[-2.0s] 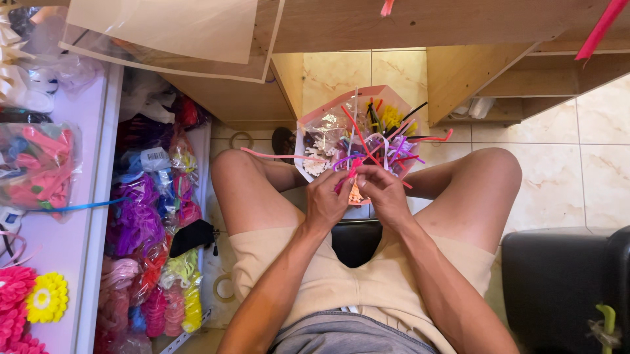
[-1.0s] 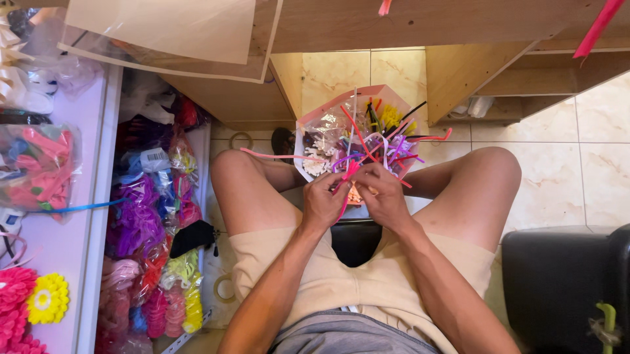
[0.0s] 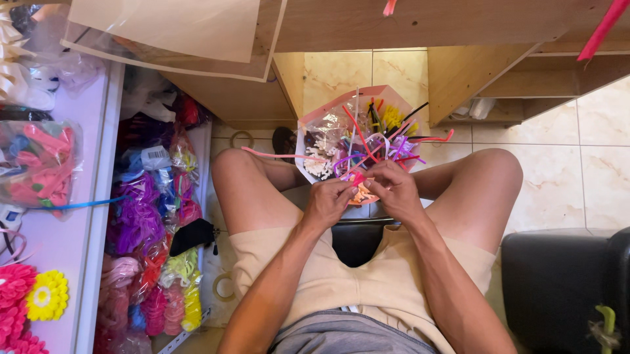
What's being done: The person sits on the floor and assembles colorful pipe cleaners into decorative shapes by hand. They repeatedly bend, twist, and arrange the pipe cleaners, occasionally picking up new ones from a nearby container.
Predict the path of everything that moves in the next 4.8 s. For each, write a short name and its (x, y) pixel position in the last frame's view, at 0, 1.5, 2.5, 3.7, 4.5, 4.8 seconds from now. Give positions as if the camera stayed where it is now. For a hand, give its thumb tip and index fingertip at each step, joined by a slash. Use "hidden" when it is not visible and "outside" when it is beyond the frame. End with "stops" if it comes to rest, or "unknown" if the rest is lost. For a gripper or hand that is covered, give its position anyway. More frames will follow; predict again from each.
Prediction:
hot pink pipe cleaner petal: (353, 183) (347, 211) (341, 216) (344, 214) (344, 191) (345, 189)
left hand: (357, 188)/(359, 190) (355, 179)/(358, 177) (363, 190)/(364, 190) (361, 188)/(364, 186) (352, 186)/(354, 185) (349, 184)/(351, 184)

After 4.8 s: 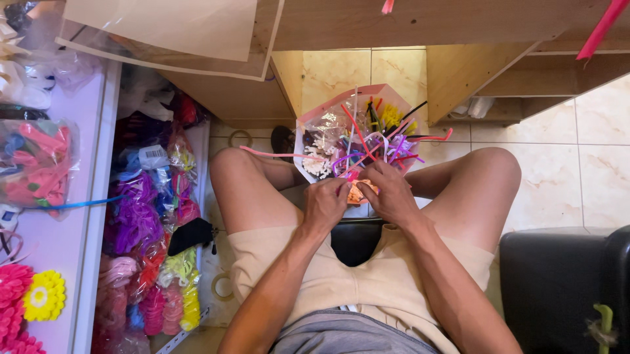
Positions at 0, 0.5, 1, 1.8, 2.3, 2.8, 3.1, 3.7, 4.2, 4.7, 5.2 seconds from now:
hot pink pipe cleaner petal: (344, 188) (339, 212) (347, 194) (351, 183) (337, 203) (328, 154) (331, 158) (327, 159) stops
left hand: (348, 183)/(349, 184) (354, 188)/(356, 185) (360, 189)/(362, 188) (355, 189)/(353, 193) (346, 175)/(359, 170) (351, 172)/(350, 181) (350, 178)/(348, 178) (345, 179)/(343, 174) (344, 182)/(343, 176) (350, 182)/(343, 179) (347, 182)/(343, 182)
right hand: (359, 184)/(358, 180) (357, 179)/(360, 169) (358, 177)/(358, 183) (361, 179)/(365, 193) (366, 172)/(367, 178) (349, 183)/(348, 189) (351, 187)/(351, 177) (347, 192)/(347, 179) (348, 192)/(348, 180) (345, 192)/(349, 184) (344, 186)/(348, 186)

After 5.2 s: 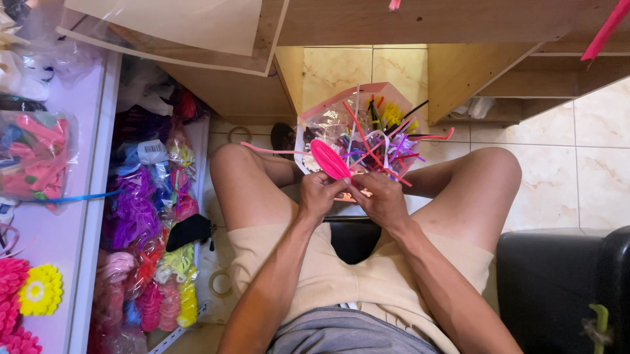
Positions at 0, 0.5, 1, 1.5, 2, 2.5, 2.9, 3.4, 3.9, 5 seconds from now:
hot pink pipe cleaner petal: (331, 160) (329, 158) (339, 155) (356, 156) (355, 151) (359, 157) (369, 156) (360, 149) (368, 154) (358, 161)
right hand: (347, 184)/(351, 184) (353, 185)/(352, 177) (356, 186)/(352, 179) (357, 183)/(355, 180) (357, 183)/(355, 180) (359, 185)/(359, 186) (359, 184)/(361, 189) (360, 182)/(358, 176) (356, 187)/(361, 191) (356, 186)/(360, 192)

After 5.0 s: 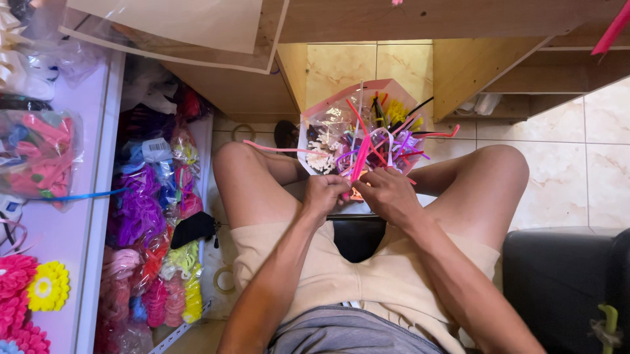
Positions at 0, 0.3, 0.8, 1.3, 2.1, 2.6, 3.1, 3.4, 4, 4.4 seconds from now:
hot pink pipe cleaner petal: (361, 158) (363, 155) (363, 145) (353, 143) (358, 142) (361, 146) (370, 153) (366, 159) (359, 162) (359, 166)
right hand: (359, 184)/(362, 189) (360, 183)/(369, 188) (362, 173)/(360, 179) (355, 177)/(353, 175) (357, 176)/(358, 171) (353, 183)/(354, 175) (352, 179)/(353, 175) (357, 173)/(359, 169) (361, 170)/(360, 171) (368, 161)/(369, 158)

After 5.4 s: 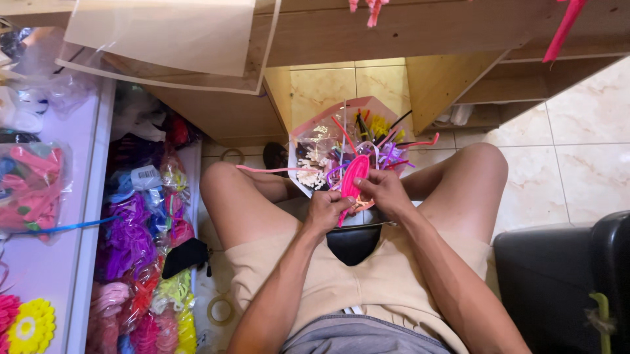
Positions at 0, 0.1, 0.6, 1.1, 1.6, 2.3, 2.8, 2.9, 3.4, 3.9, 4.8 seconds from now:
hot pink pipe cleaner petal: (354, 178) (354, 179) (350, 175) (367, 177) (375, 192) (360, 176) (351, 171) (350, 172) (349, 171) (350, 171) (357, 183)
left hand: (356, 201)/(354, 209) (359, 202)/(356, 210) (353, 199)/(352, 206) (360, 199)/(360, 213) (367, 202)/(366, 216) (351, 199)/(356, 209) (344, 193)/(349, 200) (345, 195)/(348, 202) (347, 193)/(350, 199) (349, 194)/(351, 201) (353, 205)/(355, 212)
right hand: (354, 180)/(357, 187) (356, 181)/(358, 186) (356, 179)/(356, 186) (346, 175)/(343, 191) (390, 147)/(391, 174) (340, 177)/(344, 193) (338, 187)/(341, 193) (342, 187)/(344, 191) (341, 188)/(344, 188) (344, 190)/(346, 190) (367, 165)/(365, 151)

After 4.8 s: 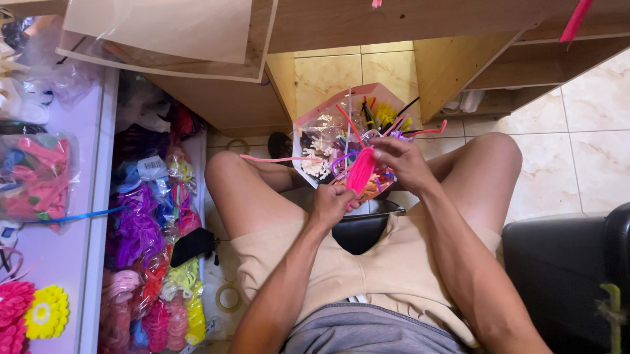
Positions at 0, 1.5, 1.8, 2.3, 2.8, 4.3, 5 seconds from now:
hot pink pipe cleaner petal: (360, 172) (349, 196) (349, 198) (348, 202) (352, 170) (357, 163) (353, 161)
left hand: (356, 195)/(359, 201) (355, 182)/(361, 190) (355, 182)/(361, 189) (353, 183)/(359, 189) (354, 188)/(358, 193) (351, 190)/(356, 195) (347, 188)/(353, 191)
right hand: (371, 154)/(369, 139) (358, 180)/(350, 168) (354, 175)/(351, 169) (345, 174)/(344, 177) (362, 153)/(363, 170) (341, 177)/(345, 183) (343, 179)/(349, 186)

